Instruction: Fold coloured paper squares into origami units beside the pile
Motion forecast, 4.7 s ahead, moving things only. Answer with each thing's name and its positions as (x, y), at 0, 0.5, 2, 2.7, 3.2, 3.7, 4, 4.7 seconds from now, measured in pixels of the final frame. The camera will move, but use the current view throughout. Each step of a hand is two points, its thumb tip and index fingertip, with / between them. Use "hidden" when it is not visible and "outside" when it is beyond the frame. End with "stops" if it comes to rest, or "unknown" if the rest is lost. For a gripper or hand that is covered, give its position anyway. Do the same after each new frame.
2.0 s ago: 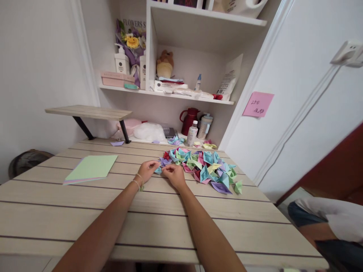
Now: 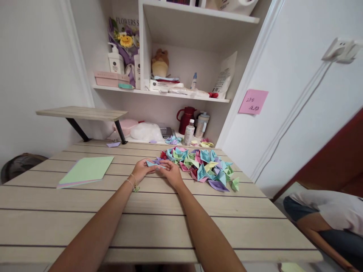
light blue origami unit: (155, 164) (158, 166) (157, 164) (169, 156) (164, 165) (166, 168) stops
light green paper square: (88, 169) (88, 169) (88, 169) (88, 169) (88, 169) (88, 169) (87, 170) (158, 153)
left hand: (158, 167)/(153, 165) (158, 167)/(156, 164) (153, 161)/(153, 160) (151, 161)/(151, 161) (148, 160)/(148, 159) stops
right hand: (159, 169)/(160, 163) (159, 170)/(160, 166) (163, 166)/(163, 166) (173, 163)/(172, 161) (162, 162)/(158, 157) (93, 183)/(92, 181) (93, 181)/(93, 185) (174, 163)/(175, 162)

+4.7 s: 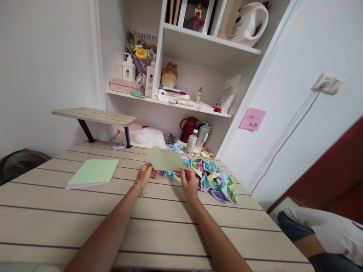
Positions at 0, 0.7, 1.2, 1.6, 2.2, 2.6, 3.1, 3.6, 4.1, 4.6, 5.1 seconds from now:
light green paper square: (164, 159) (170, 160) (169, 163) (173, 163) (170, 168) (173, 168) (173, 170) stops
left hand: (155, 167)/(156, 167) (159, 169)/(158, 171) (159, 171)/(156, 171) (158, 171)/(158, 161) (164, 179)/(162, 172) (171, 175)/(167, 170) (170, 175)/(162, 162) (172, 176)/(165, 166) (172, 175)/(165, 166) (171, 175)/(165, 166) (171, 176)/(167, 168)
right hand: (182, 171)/(182, 170) (184, 172)/(185, 171) (186, 175)/(187, 163) (188, 175)/(185, 169) (182, 180)/(181, 174) (179, 175)/(179, 171) (179, 175)/(180, 169) (179, 174)/(179, 171) stops

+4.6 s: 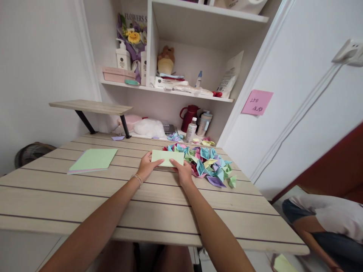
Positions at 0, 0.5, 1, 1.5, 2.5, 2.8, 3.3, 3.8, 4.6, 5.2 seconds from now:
light green paper square: (168, 158) (167, 159) (167, 159) (167, 159) (166, 157) (166, 157) (150, 147) (159, 155) (162, 159) (162, 159)
left hand: (164, 161)/(159, 153) (164, 162)/(162, 155) (163, 162)/(162, 157) (163, 162)/(162, 157) (163, 161)/(161, 156) (163, 160)/(161, 156) (149, 152)/(147, 148) (156, 158)/(155, 154) (159, 161)/(158, 156) (159, 160)/(159, 156)
right hand: (172, 161)/(174, 158) (172, 161)/(173, 159) (172, 161)/(173, 159) (172, 161)/(173, 159) (169, 164)/(175, 156) (169, 164)/(173, 157) (177, 162)/(178, 162) (171, 165)/(172, 160) (171, 164)/(173, 165) (170, 165)/(173, 166)

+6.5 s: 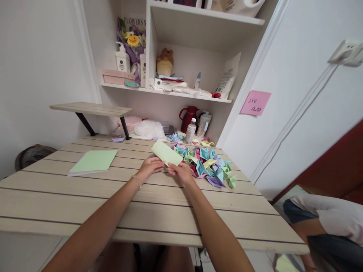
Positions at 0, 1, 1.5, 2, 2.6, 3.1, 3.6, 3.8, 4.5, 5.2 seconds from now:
light green paper square: (167, 153) (163, 155) (164, 154) (163, 154) (165, 154) (164, 155) (163, 155) (163, 155) (162, 170) (160, 168)
left hand: (164, 164)/(163, 161) (152, 154)/(150, 152) (151, 153)/(150, 152) (149, 152)/(148, 151) (154, 156)/(153, 156) (155, 156)/(155, 157) (152, 154)/(153, 157) (151, 153)/(152, 156) (160, 167)/(161, 165) (160, 167)/(162, 161)
right hand: (169, 164)/(170, 164) (165, 166)/(165, 166) (165, 166)/(166, 165) (165, 166)/(166, 165) (167, 166)/(168, 164) (169, 163)/(167, 164) (169, 162)/(167, 165) (170, 161)/(168, 165) (177, 161)/(175, 156) (167, 172)/(165, 170)

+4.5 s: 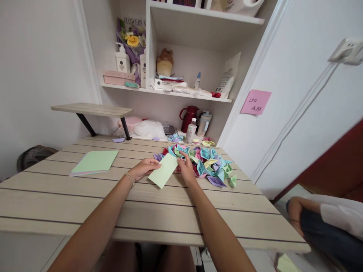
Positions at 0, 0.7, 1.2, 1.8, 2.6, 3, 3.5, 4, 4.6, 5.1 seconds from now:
right hand: (178, 161)/(176, 156) (168, 172)/(166, 170) (168, 170)/(173, 174) (167, 171)/(170, 173) (168, 170)/(170, 177) (169, 170)/(171, 174) (168, 170)/(169, 172) (166, 170)/(169, 172) (173, 162)/(173, 159) (171, 168)/(173, 167)

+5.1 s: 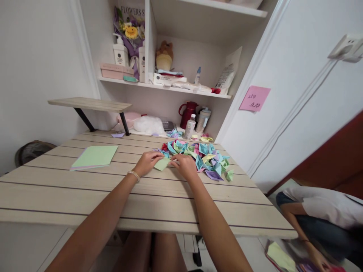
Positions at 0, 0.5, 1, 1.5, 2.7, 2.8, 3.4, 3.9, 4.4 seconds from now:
left hand: (163, 158)/(165, 158) (162, 155)/(162, 153) (162, 155)/(162, 152) (162, 156)/(163, 155) (161, 157)/(163, 156) (161, 157)/(164, 156) (160, 155)/(161, 153) stops
right hand: (170, 163)/(172, 161) (172, 156)/(172, 155) (174, 155)/(173, 156) (172, 159)/(171, 158) (172, 159)/(173, 158) (172, 160)/(172, 159) (172, 157)/(174, 153) (175, 155)/(174, 155) (175, 155)/(174, 156)

